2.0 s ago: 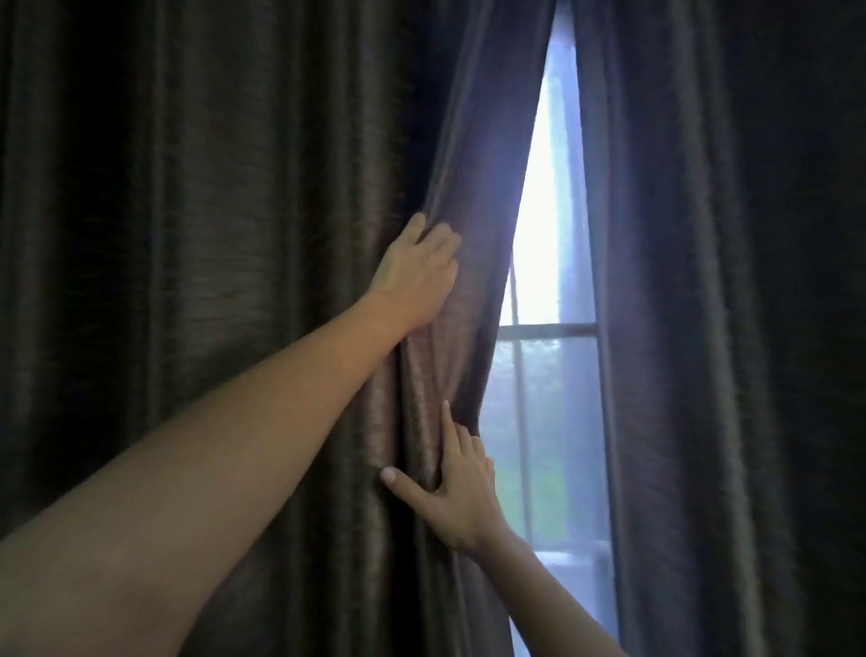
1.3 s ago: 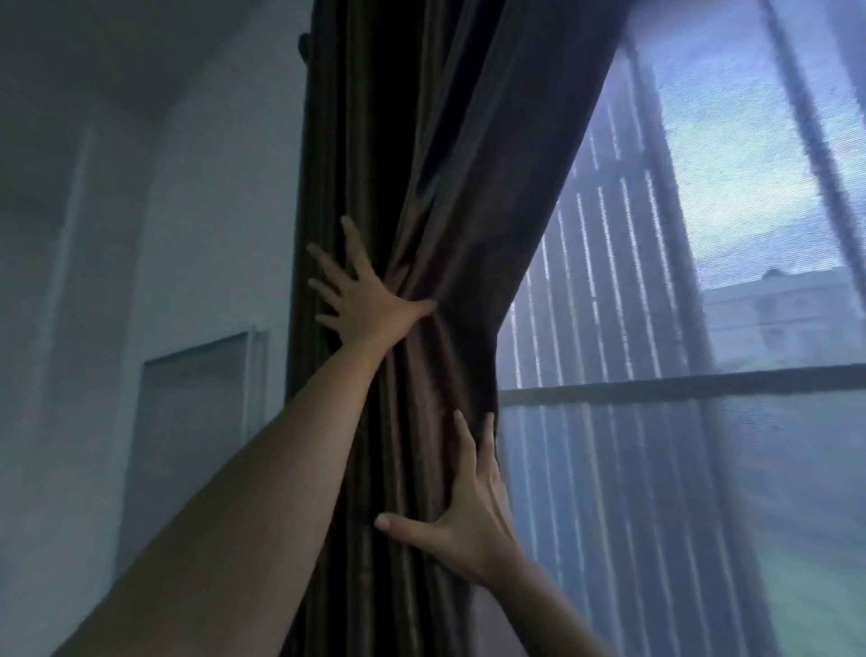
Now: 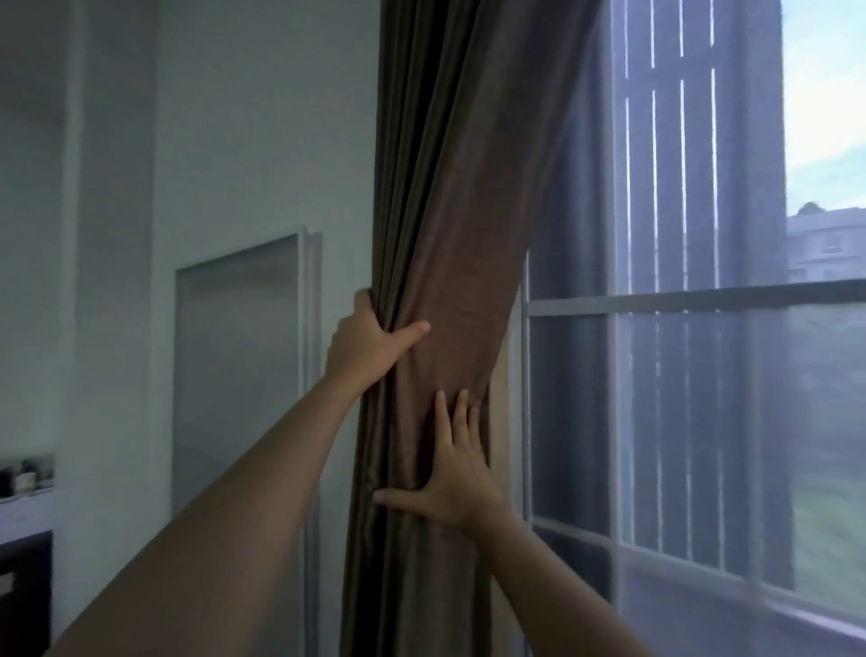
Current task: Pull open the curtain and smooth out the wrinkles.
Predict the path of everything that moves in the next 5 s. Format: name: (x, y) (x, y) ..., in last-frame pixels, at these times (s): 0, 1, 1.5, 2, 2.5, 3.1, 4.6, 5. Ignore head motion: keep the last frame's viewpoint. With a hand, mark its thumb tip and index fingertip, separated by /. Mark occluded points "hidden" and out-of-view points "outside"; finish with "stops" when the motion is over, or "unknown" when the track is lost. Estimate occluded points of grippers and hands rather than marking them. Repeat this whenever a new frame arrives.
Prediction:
dark brown curtain panel: (440, 325) outside hidden hidden hidden hidden hidden hidden

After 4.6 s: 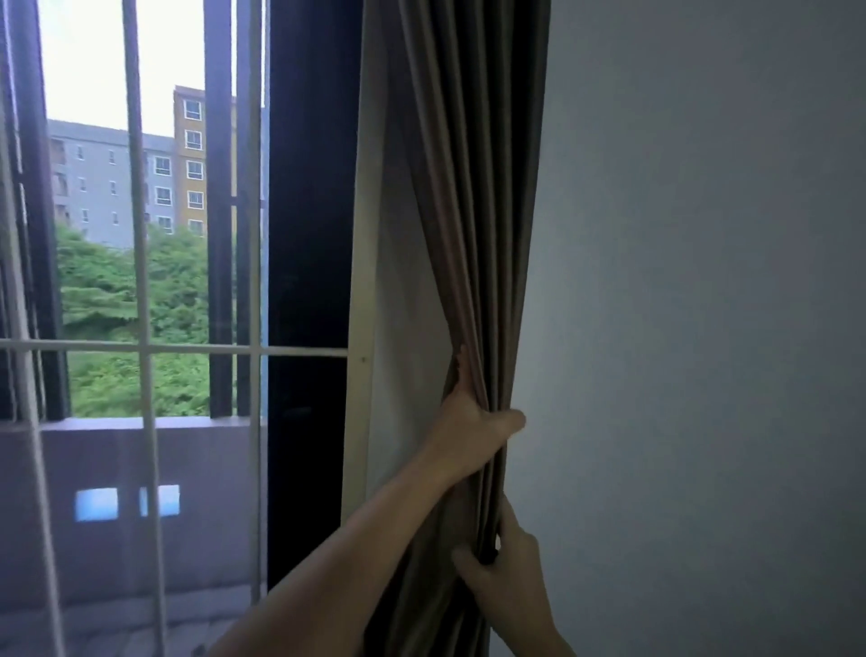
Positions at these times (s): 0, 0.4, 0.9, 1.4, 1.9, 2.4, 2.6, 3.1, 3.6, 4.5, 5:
dark brown curtain panel: (483, 312) (420, 399) (340, 395) (321, 386) (336, 413) (337, 444) (328, 467) (337, 462) (348, 477) (348, 478) (347, 490)
left hand: (524, 421)/(493, 382) (470, 430)/(451, 388) (293, 325)/(270, 282) (206, 345)/(213, 331) (221, 446)/(235, 436) (253, 453)/(255, 447) (243, 460)/(253, 448) (249, 469)/(252, 405) (313, 475)/(306, 438) (286, 468)/(295, 426) (312, 471)/(300, 422)
right hand: (455, 551)/(471, 480) (414, 579)/(428, 503) (362, 416)/(428, 339) (264, 421)/(307, 335) (240, 566)/(240, 503) (227, 572)/(259, 486) (281, 433)/(336, 367) (270, 588)/(282, 505) (249, 656)/(256, 546) (287, 595)/(292, 504) (285, 621)/(285, 531)

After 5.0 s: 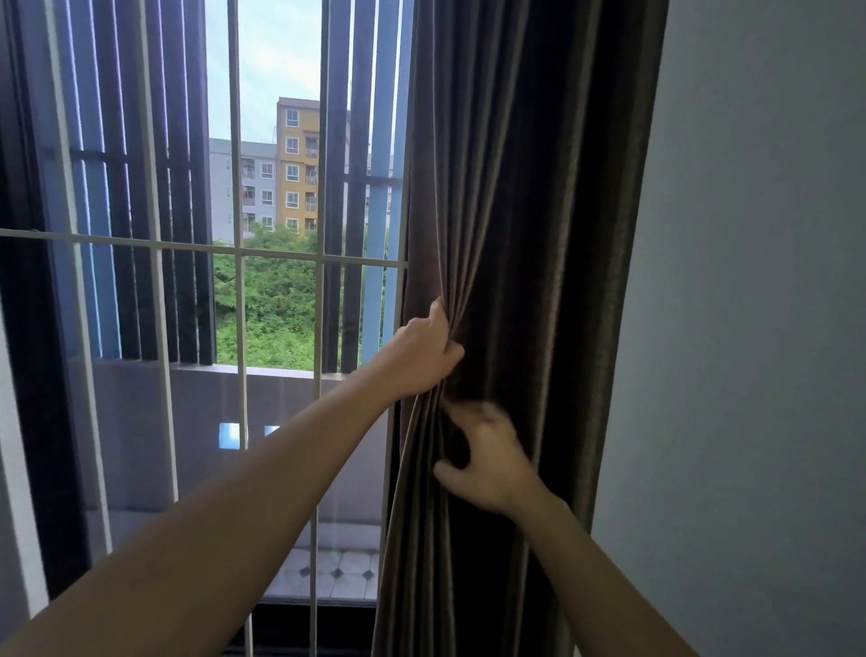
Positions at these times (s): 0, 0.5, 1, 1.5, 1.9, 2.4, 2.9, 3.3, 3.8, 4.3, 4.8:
dark brown curtain panel: (514, 325) (516, 330) (514, 318) (516, 321) (488, 325) (480, 313) (489, 310) (466, 307) (477, 316) (503, 326) (565, 360)
left hand: (464, 341)/(449, 308) (443, 340)/(432, 317) (469, 337)/(460, 306) (466, 351)/(454, 300) (468, 351)/(462, 304) (493, 352)/(477, 305) (463, 359)/(480, 328) (437, 366)/(463, 347) (446, 344)/(442, 327) (480, 354)/(484, 340) (513, 350)/(510, 360)
right hand: (441, 458)/(436, 394) (488, 376)/(495, 319) (456, 456)/(460, 386) (540, 358)/(587, 298) (505, 426)/(498, 363) (461, 466)/(443, 420) (490, 363)/(493, 353) (509, 311)/(454, 326) (522, 323)/(481, 327) (417, 415)/(456, 369) (538, 444)/(539, 422)

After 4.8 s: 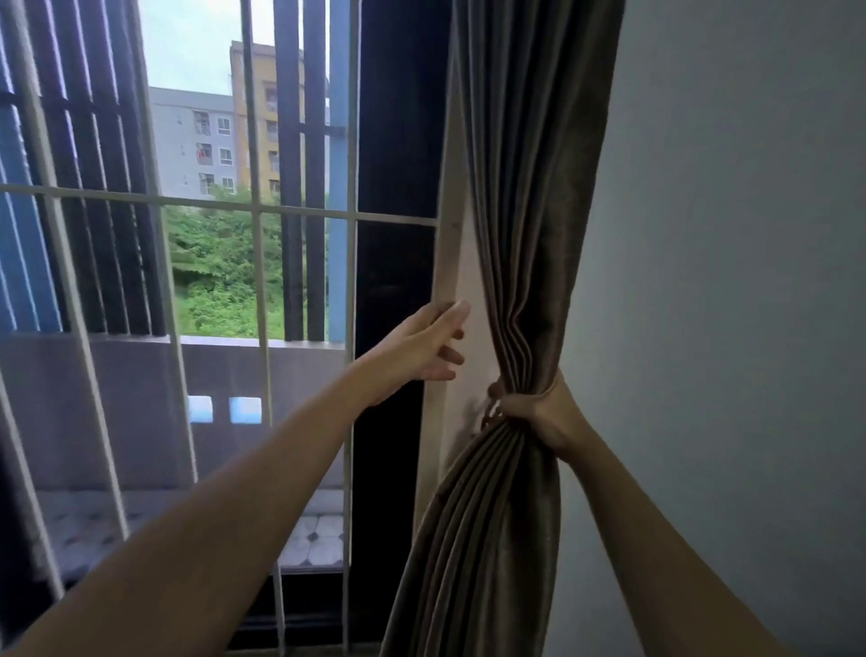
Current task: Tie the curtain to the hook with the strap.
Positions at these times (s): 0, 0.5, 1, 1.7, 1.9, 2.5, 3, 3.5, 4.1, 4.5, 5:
dark brown curtain panel: (528, 318) (625, 336) (586, 338) (473, 341) (466, 336) (484, 350) (477, 347) (477, 332) (466, 337) (478, 330) (481, 344)
brown fabric tieback strap: hidden (483, 512) (403, 503) (425, 518) (488, 523) (389, 529) (544, 490) (514, 435) (525, 470) (541, 423) (479, 440)
left hand: (471, 308)/(470, 319) (479, 448)/(465, 446) (448, 428)/(436, 441) (462, 425)/(456, 451) (494, 429)/(486, 465) (432, 442)/(437, 456) (518, 417)/(525, 439) (518, 435)/(486, 422) (495, 392)/(436, 399) (500, 398)/(445, 394) (470, 418)/(444, 378)
right hand: (498, 409)/(500, 386) (598, 395)/(597, 377) (562, 388)/(563, 370) (449, 371)/(450, 349) (438, 368)/(456, 329) (458, 318)/(463, 298) (450, 313)/(461, 292) (452, 309)/(472, 289) (501, 405)/(492, 351) (516, 373)/(517, 375) (492, 371)/(467, 372)

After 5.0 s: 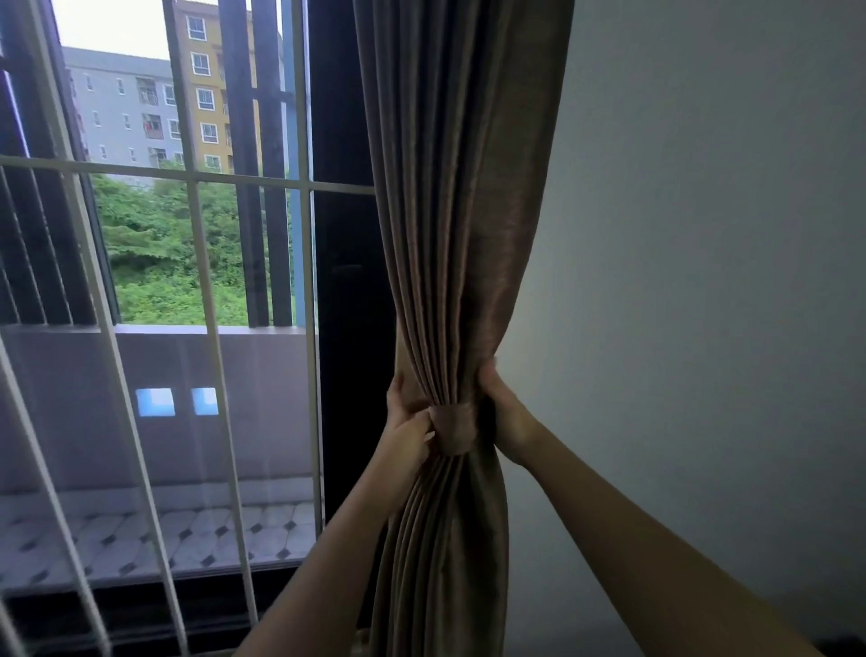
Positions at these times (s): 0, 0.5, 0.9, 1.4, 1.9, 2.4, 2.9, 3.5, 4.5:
brown fabric tieback strap: (453, 427) (449, 434) (377, 416) (410, 451) (450, 408) (451, 397) (436, 395) (438, 403) (441, 412)
left hand: (444, 405)/(415, 362) (434, 402)/(434, 379) (401, 389)/(382, 398) (440, 399)/(434, 418) (440, 400)/(411, 384) (429, 378)/(420, 370) (426, 373)/(418, 376) (418, 377)/(414, 370) (430, 386)/(425, 385)
right hand: (465, 354)/(439, 356) (421, 396)/(429, 369) (416, 392)/(432, 360) (465, 444)/(450, 396) (464, 419)/(442, 400) (473, 398)/(479, 411) (502, 393)/(497, 397) (504, 395)/(500, 383) (472, 402)/(467, 385)

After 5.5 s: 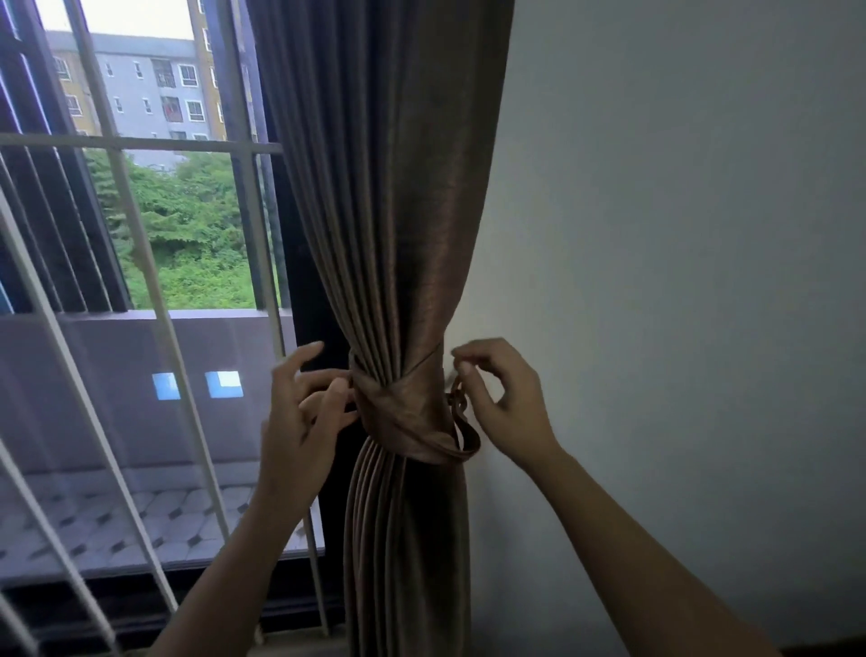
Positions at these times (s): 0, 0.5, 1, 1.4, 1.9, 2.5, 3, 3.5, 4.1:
dark brown curtain panel: (392, 318) (392, 318) (392, 318) (392, 318) (392, 318) (392, 318) (429, 327) (439, 317) (439, 317)
brown fabric tieback strap: (410, 420) (416, 425) (416, 440) (434, 446) (437, 422) (436, 411) stops
left hand: (348, 384)/(341, 349) (364, 405)/(371, 397) (398, 426)/(397, 418) (407, 414)/(410, 405) (411, 383)/(410, 380) (410, 473)/(406, 442) (414, 468)/(418, 463) (370, 402)/(379, 381) (411, 394)/(419, 370)
right hand: (459, 363)/(449, 353) (431, 383)/(435, 371) (433, 435)/(452, 403) (448, 420)/(448, 408) (447, 365)/(446, 359) (468, 486)/(482, 450) (517, 475)/(504, 476) (532, 434)/(517, 412) (452, 359)/(458, 347)

